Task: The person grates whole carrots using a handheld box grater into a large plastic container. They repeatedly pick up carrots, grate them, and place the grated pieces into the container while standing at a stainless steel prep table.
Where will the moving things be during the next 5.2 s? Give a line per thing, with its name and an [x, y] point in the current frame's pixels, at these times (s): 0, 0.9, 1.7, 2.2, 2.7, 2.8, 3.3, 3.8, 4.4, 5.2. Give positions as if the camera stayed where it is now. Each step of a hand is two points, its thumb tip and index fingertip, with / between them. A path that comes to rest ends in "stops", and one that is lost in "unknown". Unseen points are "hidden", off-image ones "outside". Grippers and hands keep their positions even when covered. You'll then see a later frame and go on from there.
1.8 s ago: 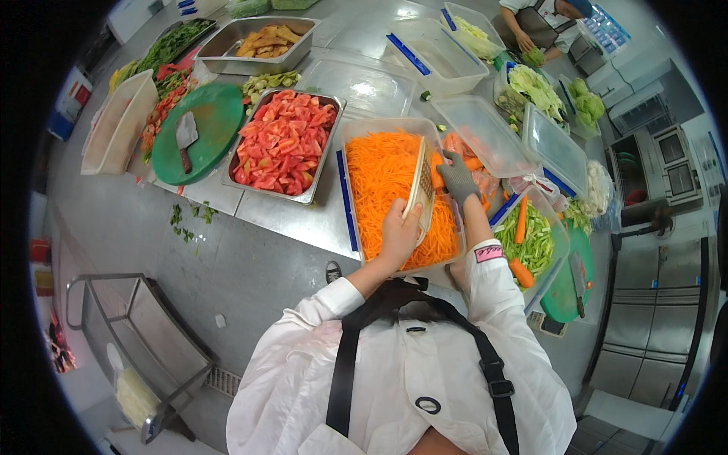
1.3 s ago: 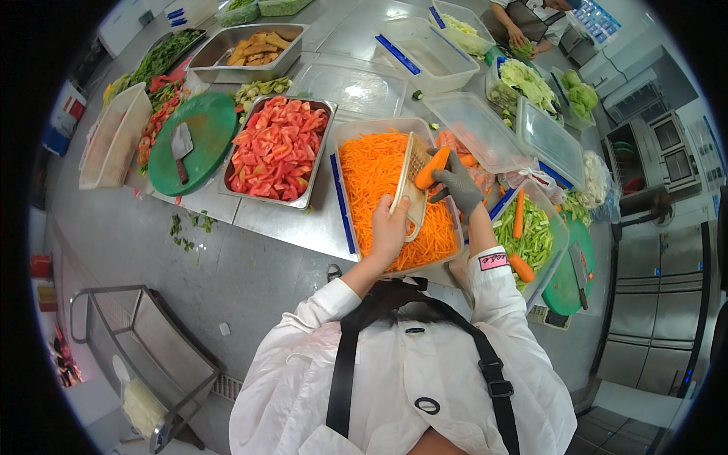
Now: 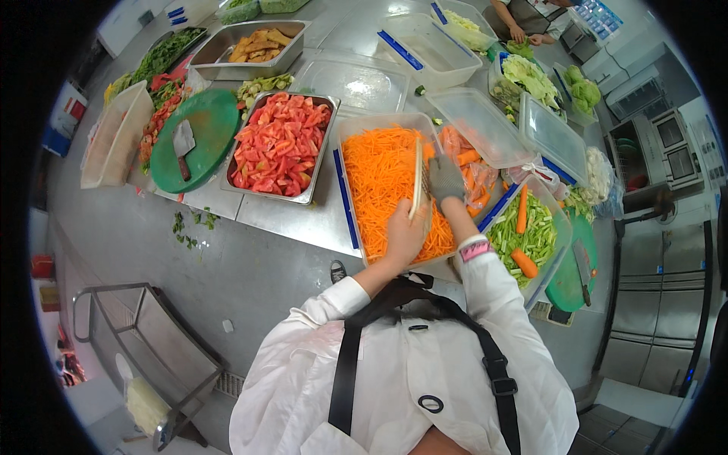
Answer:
cream plastic handheld grater: [420, 182] [410, 174] [403, 167] [406, 171] [417, 178] [406, 176] [385, 175] [406, 181] [395, 185] [395, 171]
tapered carrot: [429, 155] [426, 168] [416, 172] hidden hidden hidden hidden hidden hidden hidden
short thick carrot: [524, 263] [524, 263] [524, 263] [524, 263] [524, 263] [524, 263] [523, 262] [537, 221] [417, 170] [405, 181]
left hand: [421, 206]/[419, 213] [415, 197]/[412, 207] [402, 189]/[402, 201] [394, 191]/[397, 201] [393, 192]/[395, 202] [383, 189]/[386, 199] [352, 179]/[363, 183] [375, 184]/[383, 186] [391, 201]/[387, 195] [404, 201]/[402, 205]
right hand: [429, 166]/[433, 163] [430, 169]/[429, 171] [418, 173]/[419, 171] [426, 159]/[426, 157] [453, 152]/[454, 152] [472, 153]/[473, 155] [522, 258]/[526, 255] [536, 226]/[527, 212] [417, 179]/[423, 164] [420, 161]/[423, 148]

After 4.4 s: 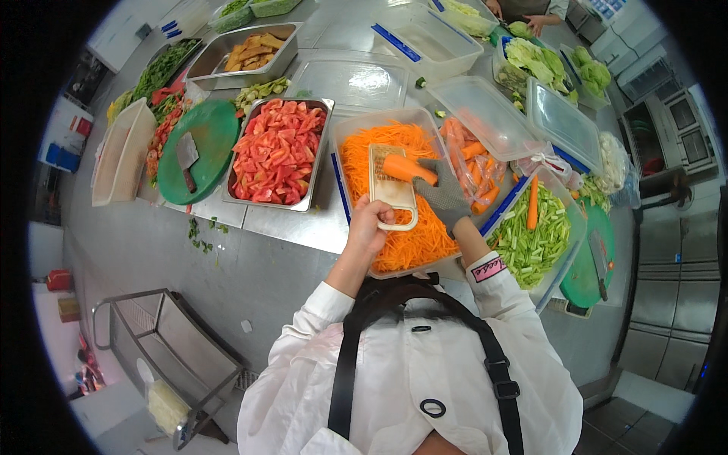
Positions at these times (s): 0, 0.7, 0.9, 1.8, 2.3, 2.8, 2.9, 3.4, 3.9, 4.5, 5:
cream plastic handheld grater: [391, 185] [392, 171] [406, 181] [397, 174] [365, 176] [394, 189] [405, 192] [393, 178] [404, 182] [403, 174] [412, 183]
short thick carrot: [409, 171] [400, 182] [407, 151] [422, 152] [397, 148] [394, 165] [408, 153] [404, 177] [408, 180] [411, 180] [421, 153]
left hand: [388, 202]/[384, 196] [402, 202]/[401, 205] [408, 198]/[406, 202] [396, 194]/[397, 193] [356, 194]/[356, 195] [395, 208]/[397, 203] [398, 207]/[400, 203] [397, 198]/[397, 192] [406, 198]/[407, 197] [408, 199]/[409, 195] [413, 197]/[411, 194]
right hand: [414, 178]/[421, 161] [417, 158]/[421, 143] [418, 165]/[421, 147] [436, 159]/[442, 143] [407, 152]/[412, 141] [406, 172]/[412, 165] [413, 152]/[420, 147] [417, 177]/[420, 167] [416, 189]/[418, 177] [422, 182]/[426, 178] [423, 151]/[432, 149]

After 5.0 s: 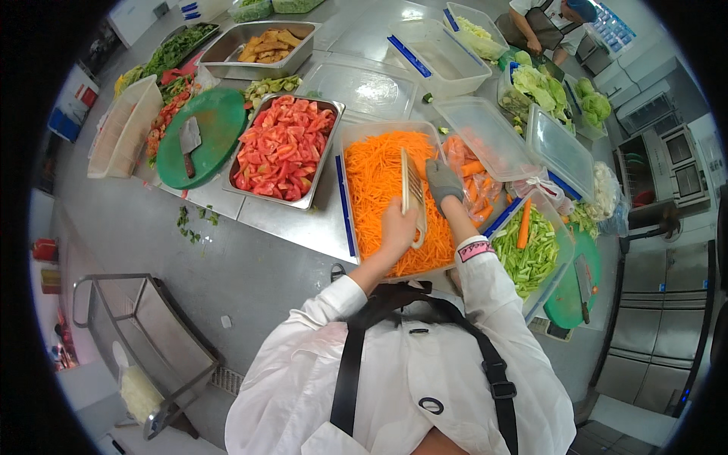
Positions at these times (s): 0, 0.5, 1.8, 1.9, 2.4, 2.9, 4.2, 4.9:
cream plastic handheld grater: [412, 193] [398, 184] [418, 196] [426, 197] [404, 182] [401, 181] [393, 204] [400, 202]
short thick carrot: [423, 166] [413, 196] [427, 163] [437, 159] [420, 178] [410, 190] [395, 174] [429, 172]
left hand: [411, 207]/[409, 204] [399, 204]/[400, 199] [421, 222]/[421, 216] [421, 221]/[421, 216] [409, 207]/[408, 204] [407, 210]/[406, 207] [394, 218]/[395, 214] [390, 221]/[392, 214]
right hand: [424, 165]/[432, 164] [421, 199]/[434, 199] [434, 161]/[441, 164] [440, 157]/[447, 161] [426, 180]/[434, 181] [413, 192]/[422, 190] [397, 167]/[405, 171] [428, 162]/[430, 168]

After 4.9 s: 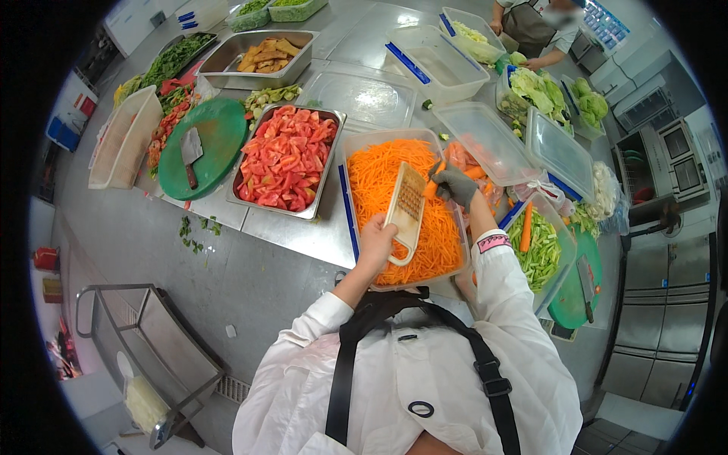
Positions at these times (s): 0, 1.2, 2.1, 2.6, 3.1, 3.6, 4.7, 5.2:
cream plastic handheld grater: [406, 210] [413, 203] [409, 197] [412, 202] [405, 195] [409, 200] [417, 203] [413, 207]
short thick carrot: [433, 180] [424, 191] [421, 196] [419, 189] [413, 209] [418, 205] [424, 194] hidden
left hand: [397, 229]/[398, 222] [413, 228]/[413, 223] [409, 224]/[410, 215] [407, 221]/[408, 215] [407, 225]/[409, 217] [410, 227]/[412, 221] [410, 228]/[412, 224] [399, 225]/[401, 221]
right hand: [432, 170]/[434, 176] [427, 207]/[434, 208] [427, 205]/[431, 205] [427, 205]/[429, 195] [423, 214]/[428, 215] [424, 212]/[429, 213] [423, 197]/[428, 200] [469, 185]/[474, 182]

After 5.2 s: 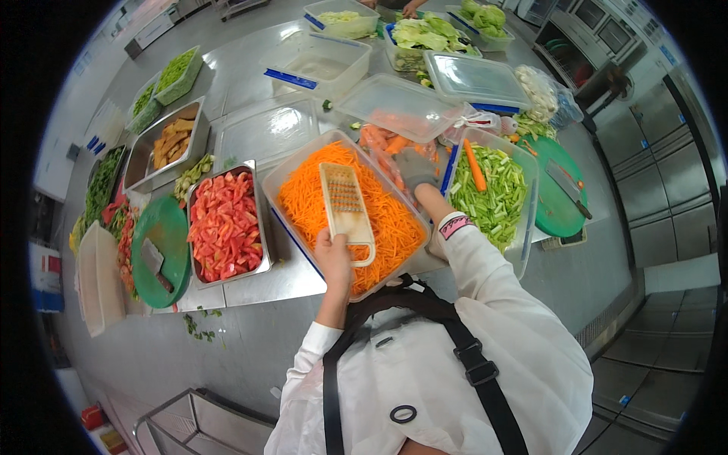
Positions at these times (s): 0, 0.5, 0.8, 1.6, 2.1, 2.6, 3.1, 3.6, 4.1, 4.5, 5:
cream plastic handheld grater: [347, 212] [334, 219] [335, 221] [334, 213] [325, 212] [327, 214] [350, 211] [342, 202] [357, 201] [301, 224] [287, 237]
long thick carrot: [429, 185] [429, 185] [417, 196] [422, 139] [355, 168] [347, 187] [339, 168] [357, 194] [355, 166] [351, 221] [320, 189]
left hand: [343, 234]/[342, 230] [327, 238]/[325, 237] [327, 240]/[325, 239] [327, 232]/[325, 232] [323, 239]/[321, 235] [326, 238]/[324, 233] [354, 231]/[353, 224] [359, 218]/[358, 214] [369, 223]/[367, 219] [304, 244]/[303, 238] [291, 258]/[289, 254]
right hand: [396, 159]/[400, 153] [470, 154]/[474, 156] [430, 184]/[431, 178] [442, 128]/[437, 114] [346, 189]/[346, 152] [357, 201]/[350, 179] [350, 185]/[348, 171] [364, 191]/[361, 171] [356, 166]/[358, 155] [364, 229]/[354, 204] [330, 196]/[328, 175]

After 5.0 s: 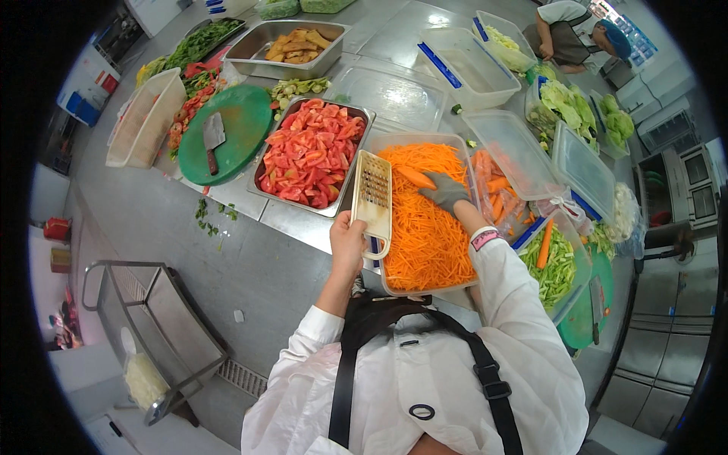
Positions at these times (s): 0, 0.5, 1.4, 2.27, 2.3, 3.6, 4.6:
cream plastic handheld grater: [373, 201] [415, 197] [449, 215] [454, 210] [441, 199] [459, 213] [455, 214]
long thick carrot: [415, 177] [432, 209] [459, 185] [465, 173] [455, 190] [465, 170] [465, 181]
left hand: [364, 222]/[364, 217] [408, 212]/[408, 208] [449, 239]/[446, 235] [447, 223]/[442, 227] [443, 219]/[439, 223] [460, 232]/[453, 237] [451, 231]/[448, 235]
right hand: [421, 189]/[428, 170] [441, 223]/[451, 205] [459, 192]/[466, 188] [466, 185]/[469, 181] [466, 185]/[469, 180] [463, 171]/[468, 170] [466, 170]/[471, 161]

